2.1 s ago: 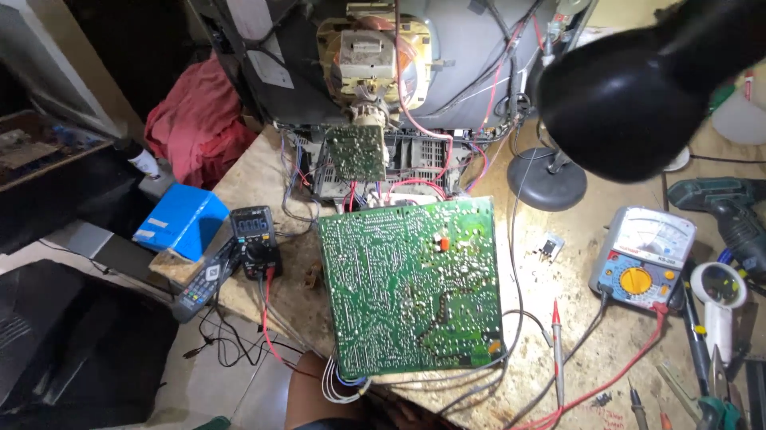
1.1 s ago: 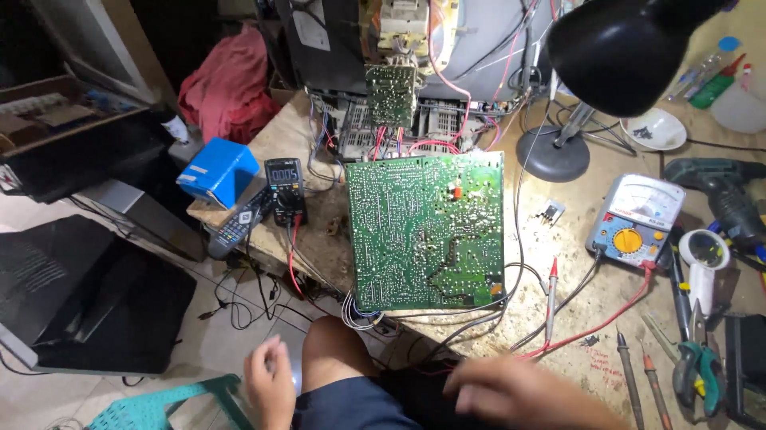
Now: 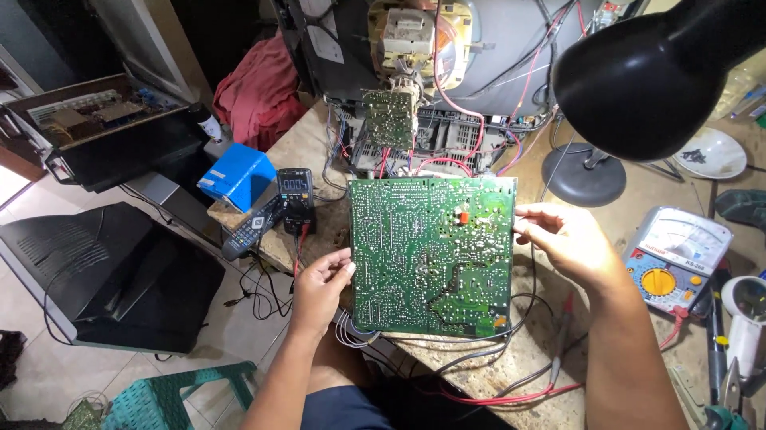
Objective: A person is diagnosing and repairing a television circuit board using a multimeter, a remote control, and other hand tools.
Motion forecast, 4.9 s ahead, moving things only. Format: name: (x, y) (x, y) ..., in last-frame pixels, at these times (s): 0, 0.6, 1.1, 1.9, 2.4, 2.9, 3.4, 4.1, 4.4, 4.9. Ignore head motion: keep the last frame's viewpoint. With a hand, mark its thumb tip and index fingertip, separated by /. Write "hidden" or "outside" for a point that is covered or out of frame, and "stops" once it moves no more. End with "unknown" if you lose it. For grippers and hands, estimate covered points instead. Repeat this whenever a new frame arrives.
television main circuit board: (432, 257) (438, 257) (435, 257) (434, 257) (434, 256) (444, 282) (455, 334) (437, 316) (431, 318) (427, 318)
left hand: (353, 267)/(349, 249) (357, 272)/(358, 253) (355, 276)/(356, 254) (354, 275)/(354, 254) (355, 275)/(355, 253) (352, 325)/(352, 314) (363, 419)/(371, 408) outside/(412, 420) outside/(412, 424) (386, 429)/(407, 420)
right hand: (519, 227)/(513, 210) (526, 228)/(525, 224) (525, 229)/(521, 224) (523, 228)/(519, 222) (523, 227)/(520, 222) (548, 251)/(551, 246) (584, 243)/(565, 256) (530, 236)/(504, 220) (525, 231)/(493, 223) (520, 233)/(494, 221)

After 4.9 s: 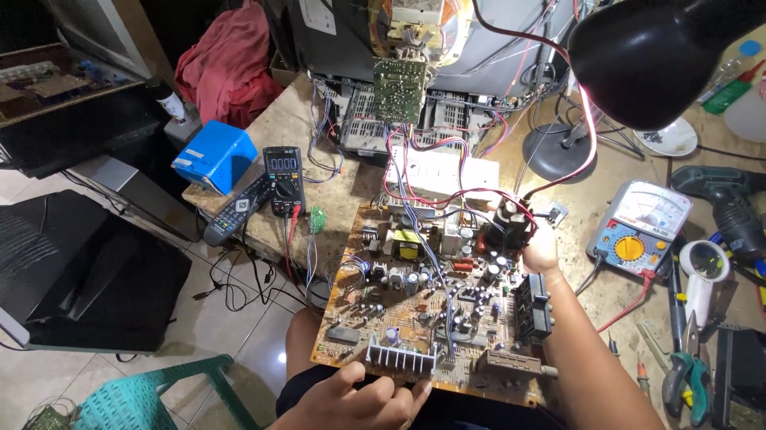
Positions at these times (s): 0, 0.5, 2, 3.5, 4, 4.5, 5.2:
television main circuit board: (433, 296) (442, 266) (443, 244) stops
black desk lamp: (644, 62) (644, 62) (667, 55) (662, 53) (692, 75) stops
left hand: (406, 405)/(429, 394) (417, 369)/(435, 351) (712, 101)/outside unknown
right hand: (516, 211)/(490, 201) (517, 182)/(496, 168) (572, 131)/(585, 115) (571, 135)/(573, 144) (589, 175)/(589, 167) (586, 217)/(581, 215) (579, 223)/(576, 221)

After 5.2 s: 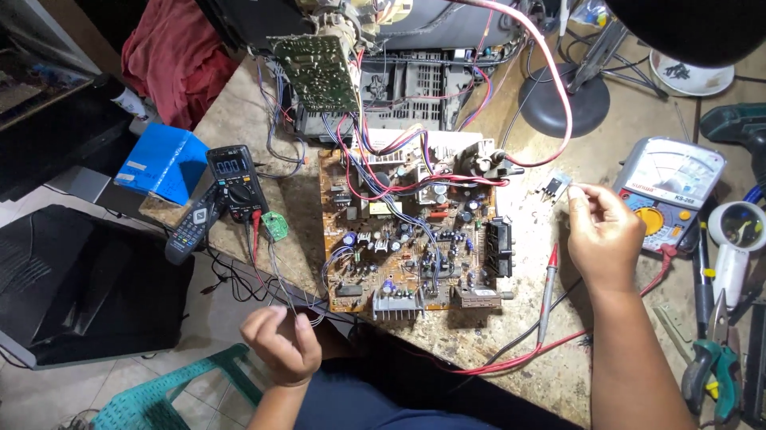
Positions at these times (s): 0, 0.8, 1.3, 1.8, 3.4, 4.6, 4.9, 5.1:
paintbrush with yellow and red handle: outside outside outside outside outside outside (663, 244) (501, 166)
left hand: (292, 315)/(279, 307) (312, 315)/(296, 314) (311, 305)/(297, 309) (318, 305)/(304, 313) unknown
right hand: (576, 192)/(573, 189) (583, 190)/(581, 187) (635, 185)/(633, 178) (547, 183)/(566, 170) (722, 354)/(732, 334) outside (662, 220)/(631, 186) (531, 220)/(543, 192)

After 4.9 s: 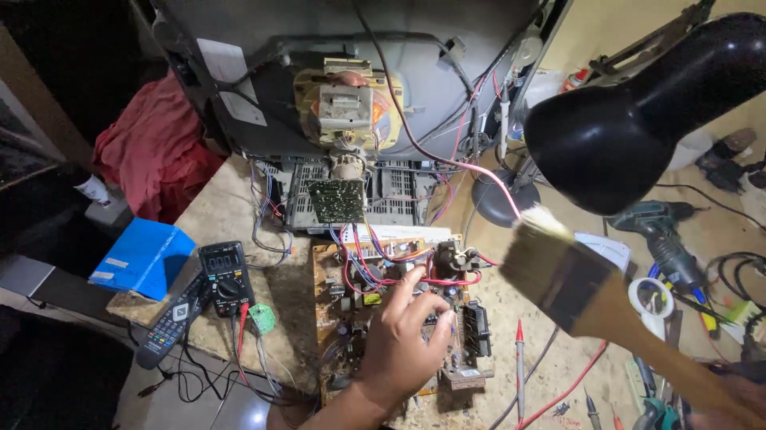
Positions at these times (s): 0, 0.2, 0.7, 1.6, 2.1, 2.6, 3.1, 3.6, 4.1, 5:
paintbrush with yellow and red handle: (604, 311) (484, 258) (448, 237) (439, 234) (448, 240) (442, 217) (448, 234) (462, 209) (554, 336) (692, 301)
left hand: (447, 316)/(440, 312) (443, 327)/(440, 321) (439, 325)/(435, 325) (440, 326)/(436, 329) (439, 326)/(433, 322) (440, 323)/(435, 325) (444, 326)/(436, 329) (444, 326)/(440, 329) (435, 328)/(431, 323) (364, 354)/(359, 348)
right hand: (600, 291)/(573, 265) (515, 303)/(518, 279) (459, 257)/(467, 247) (467, 267)/(451, 246) (471, 273)/(462, 250) (459, 262)/(470, 234) (468, 263)/(469, 237) (461, 259)/(465, 240) (616, 382)/(623, 364) (630, 262)/(634, 249)

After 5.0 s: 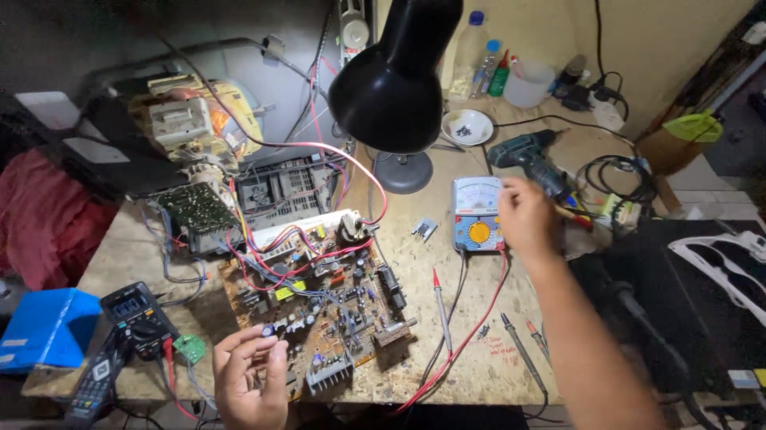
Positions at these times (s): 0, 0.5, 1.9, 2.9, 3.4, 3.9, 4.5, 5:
television main circuit board: (317, 305) (317, 305) (317, 305) (317, 305) (333, 295) stops
transistor on small metal heatsink: (425, 229) (418, 230) (314, 213) hidden hidden hidden hidden hidden
left hand: (281, 345)/(277, 341) (226, 359)/(211, 352) (317, 257)/(319, 245) (318, 246)/(315, 246) (317, 239)/(315, 244) (316, 244)/(316, 250) (318, 246)/(315, 250) (309, 247)/(315, 248)
right hand: (504, 194)/(505, 183) (413, 235)/(428, 222) (335, 230)/(326, 230) (371, 196)/(372, 192) (372, 225)/(365, 225) (379, 229)/(372, 231) (383, 240)/(378, 245) (383, 236)/(379, 240)

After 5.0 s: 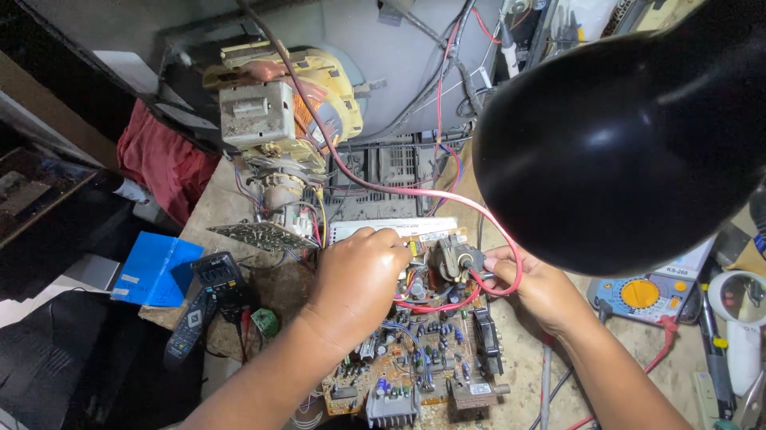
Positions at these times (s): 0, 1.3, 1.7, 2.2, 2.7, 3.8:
left hand: (392, 266)/(399, 269) (395, 263)/(404, 268) (399, 267)/(409, 264) (406, 264)/(422, 264) stops

